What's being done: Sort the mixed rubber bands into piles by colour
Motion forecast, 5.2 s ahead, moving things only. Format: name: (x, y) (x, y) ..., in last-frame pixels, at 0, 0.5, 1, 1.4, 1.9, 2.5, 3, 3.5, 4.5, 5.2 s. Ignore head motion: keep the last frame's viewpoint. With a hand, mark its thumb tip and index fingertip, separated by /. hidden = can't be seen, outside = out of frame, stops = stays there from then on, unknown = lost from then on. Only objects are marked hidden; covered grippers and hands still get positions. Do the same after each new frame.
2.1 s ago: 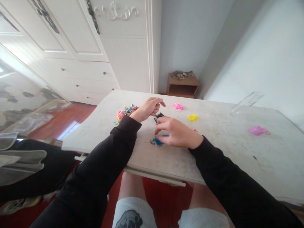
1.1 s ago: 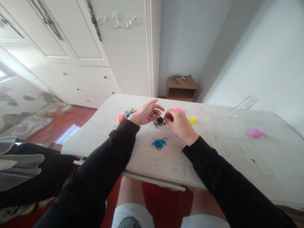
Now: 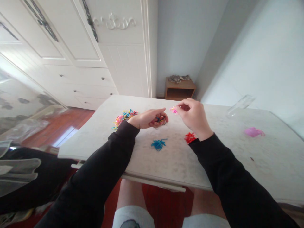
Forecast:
yellow rubber band: (176, 109) (192, 114) hidden hidden hidden hidden hidden hidden hidden hidden
yellow rubber band: hidden hidden hidden (166, 122) (165, 124) (194, 118) hidden hidden hidden hidden
blue rubber band: hidden hidden hidden hidden hidden hidden hidden (164, 123) (162, 139) hidden
left hand: (166, 109)/(167, 122) (164, 122)/(169, 120) (164, 122)/(170, 122) (163, 125)/(168, 125) (164, 126)/(169, 127) (164, 120)/(169, 118) (165, 118)/(170, 117) (166, 124)/(167, 124) unknown
right hand: (178, 107)/(177, 111) (194, 113)/(192, 115) (166, 123)/(167, 125) (168, 122)/(168, 125) (167, 124)/(168, 127) (197, 117)/(197, 118) (175, 116)/(175, 118) (166, 124)/(166, 127) (164, 139)/(164, 141) (165, 124)/(165, 127)

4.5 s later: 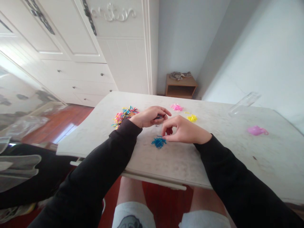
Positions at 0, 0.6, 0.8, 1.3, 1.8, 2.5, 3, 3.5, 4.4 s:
blue rubber band: hidden hidden hidden hidden hidden hidden (165, 113) (162, 142) hidden
right hand: (165, 137)/(164, 139) (166, 122)/(166, 125) (165, 122)/(165, 125) (168, 124)/(167, 127) (164, 129)/(164, 129) (164, 120)/(164, 124) (169, 111)/(169, 114) (164, 143)/(164, 144) (164, 117)/(165, 121)

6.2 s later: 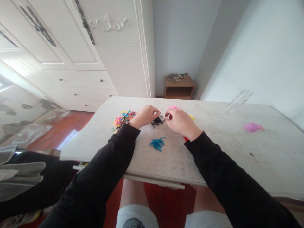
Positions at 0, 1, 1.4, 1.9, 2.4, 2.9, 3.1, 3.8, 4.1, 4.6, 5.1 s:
small bunch of mixed rubber bands: (156, 113) (162, 116) (160, 117) (161, 115) (162, 116) (164, 115) (165, 115) hidden hidden hidden hidden
red rubber band: hidden (164, 116) (165, 112) (191, 132) hidden hidden hidden hidden hidden hidden hidden
yellow rubber band: hidden hidden hidden hidden hidden hidden (168, 115) (189, 112) (187, 117) hidden hidden
left hand: (160, 113)/(159, 118) (167, 103)/(164, 118) (166, 103)/(168, 116) (162, 115)/(170, 111) (163, 122)/(172, 111) (168, 120)/(175, 111) (168, 119)/(173, 110) (166, 108)/(161, 108) (166, 107)/(160, 107) (175, 106)/(173, 106) (135, 103)/(134, 103)
right hand: (167, 119)/(166, 118) (161, 118)/(162, 119) (167, 113)/(166, 114) (193, 133)/(193, 133) (173, 119)/(174, 118) (165, 119)/(165, 120) (168, 117)/(167, 120) (192, 111)/(191, 113) (189, 116)/(189, 117) (188, 111)/(188, 113) (185, 111)/(186, 113)

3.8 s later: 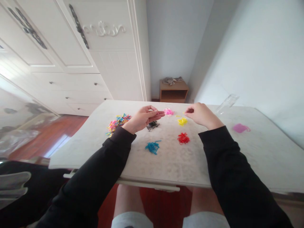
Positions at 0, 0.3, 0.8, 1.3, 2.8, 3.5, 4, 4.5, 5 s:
small bunch of red, yellow and black rubber bands: hidden hidden hidden hidden (129, 121) (131, 122) (133, 118) (170, 112) (168, 112)
left hand: (160, 111)/(156, 112) (161, 111)/(155, 111) (170, 109)/(168, 109) (130, 107)/(129, 107) (129, 120)/(130, 121) (129, 124)/(131, 126) (135, 118)/(134, 120) (172, 117)/(168, 117) (172, 115)/(169, 115)
right hand: (186, 114)/(185, 116) (183, 119)/(183, 120) (182, 114)/(182, 116) (179, 114)/(180, 116) (177, 116)/(177, 118) (176, 117)/(176, 119) (176, 117)/(176, 119) (169, 115)/(167, 113) (170, 112)/(170, 113)

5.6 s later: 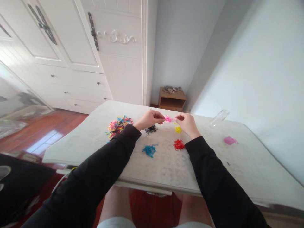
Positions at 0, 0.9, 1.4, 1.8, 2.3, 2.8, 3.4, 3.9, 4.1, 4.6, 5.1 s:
yellow rubber band: (175, 120) (177, 123) (176, 127) hidden hidden hidden hidden hidden hidden hidden hidden
red rubber band: hidden hidden hidden hidden (165, 122) (167, 123) (179, 141) hidden hidden hidden hidden
left hand: (165, 121)/(164, 121) (166, 123)/(165, 122) (167, 123)/(164, 122) (168, 124)/(165, 122) (168, 120)/(164, 120) (169, 120)/(164, 119) (157, 119)/(155, 119) (153, 127)/(154, 127) (154, 119)/(153, 122) (145, 109)/(143, 111) (119, 131)/(115, 131)
right hand: (176, 119)/(175, 120) (177, 120)/(178, 125) (177, 123)/(178, 128) (167, 122)/(168, 123) (166, 123)/(165, 123) (170, 125)/(171, 127) (180, 144)/(180, 142) (176, 134)/(177, 135) (175, 132)/(176, 133) (173, 129)/(174, 131) (172, 132)/(172, 134)

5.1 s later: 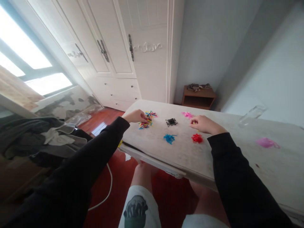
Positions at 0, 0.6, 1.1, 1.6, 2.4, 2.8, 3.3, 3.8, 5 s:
small bunch of blue, yellow and dark rubber bands: hidden (141, 112) (143, 113) (176, 111) (183, 112) stops
blue rubber band: hidden hidden hidden hidden (186, 112) (173, 133) stops
left hand: (146, 121)/(144, 121) (145, 114)/(141, 113) (146, 111)/(146, 110) (176, 111)/(177, 111) (185, 113)/(184, 114) (184, 112)/(182, 112) stops
right hand: (190, 126)/(191, 128) (189, 127)/(190, 128) (188, 127)/(189, 129) (189, 117)/(189, 119) (187, 113)/(186, 114) (174, 134)/(173, 134) (181, 118)/(181, 119) (183, 117)/(183, 118) (191, 114)/(192, 117)

